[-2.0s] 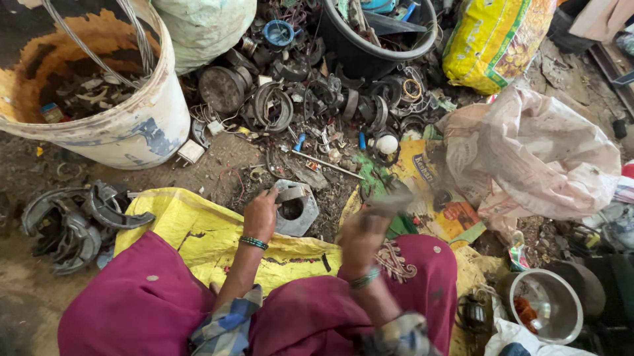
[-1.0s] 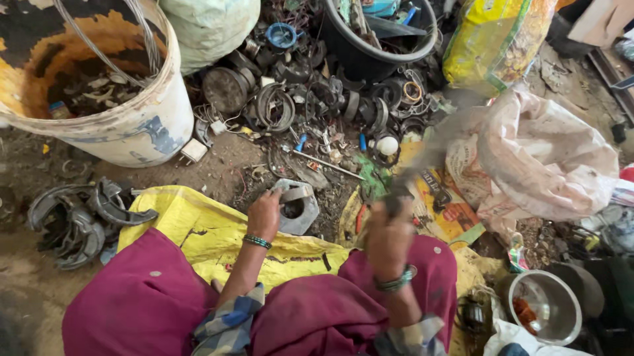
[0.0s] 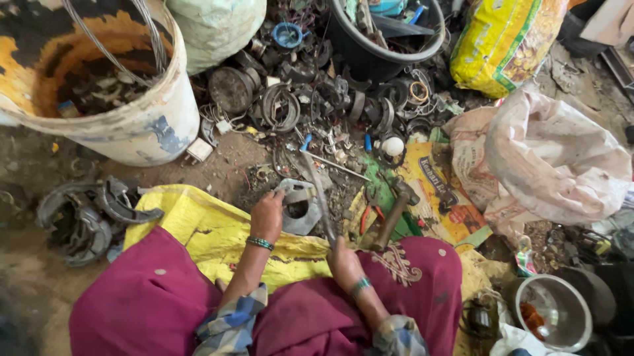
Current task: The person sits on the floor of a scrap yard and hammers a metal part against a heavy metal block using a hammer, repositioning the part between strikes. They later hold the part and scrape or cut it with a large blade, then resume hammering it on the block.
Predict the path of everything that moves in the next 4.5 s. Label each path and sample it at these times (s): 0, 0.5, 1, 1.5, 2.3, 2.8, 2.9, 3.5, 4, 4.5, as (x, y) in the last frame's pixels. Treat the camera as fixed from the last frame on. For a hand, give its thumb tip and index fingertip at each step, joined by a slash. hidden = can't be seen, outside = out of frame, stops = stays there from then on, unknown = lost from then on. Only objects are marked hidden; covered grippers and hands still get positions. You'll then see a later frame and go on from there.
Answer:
large curved blade: (320, 198) (504, 239) (482, 144) (409, 152) (518, 207) (453, 139) (520, 192) (469, 139) (355, 164) (317, 194)
right hand: (332, 241)/(340, 232) (375, 224)/(376, 221) (380, 220)/(384, 213) (372, 222)/(377, 214) (392, 215)/(392, 213) (383, 214)/(386, 210) (407, 217)/(407, 212) (382, 216)/(383, 216) (348, 230)/(357, 221) (327, 238)/(336, 229)

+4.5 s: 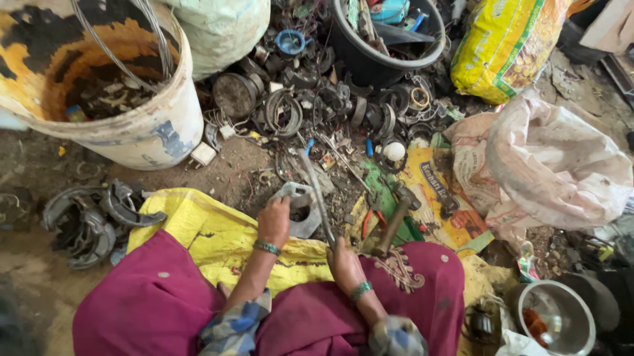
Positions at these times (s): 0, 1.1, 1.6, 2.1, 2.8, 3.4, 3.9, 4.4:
large curved blade: (319, 198) (362, 182) (426, 185) (393, 169) (322, 189) (319, 196) (312, 195) (316, 184)
right hand: (330, 241)/(338, 233) (342, 234)/(350, 229) (357, 229)/(360, 226) (352, 233)/(359, 230) (334, 240)/(343, 235) (329, 241)/(337, 235) stops

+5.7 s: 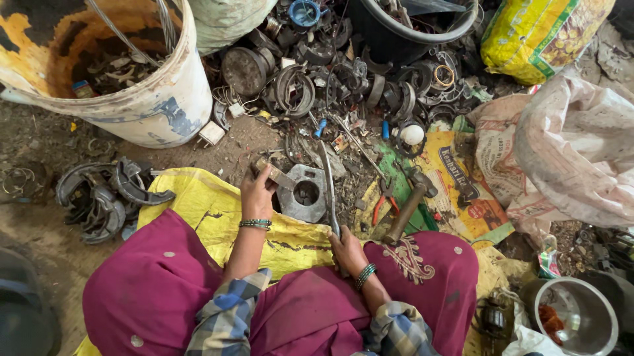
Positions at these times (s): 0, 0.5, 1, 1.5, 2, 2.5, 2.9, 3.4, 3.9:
large curved blade: (330, 193) (330, 193) (330, 191) (330, 177) (340, 166) (324, 178) (331, 166) (507, 211) (514, 171)
small curved metal part: (275, 175) (279, 171) (285, 171) (287, 171) (290, 175) stops
left hand: (268, 164)/(263, 157) (277, 169)/(261, 160) (274, 169)/(276, 169) (281, 172)/(280, 169) (286, 176)/(282, 174) stops
right hand: (329, 233)/(336, 238) (328, 233)/(335, 238) (328, 234)/(336, 237) (328, 234)/(335, 228) (337, 236)/(340, 232) (328, 238)/(336, 234) (331, 233)/(336, 228) (360, 227)/(362, 224) (365, 225)/(367, 219)

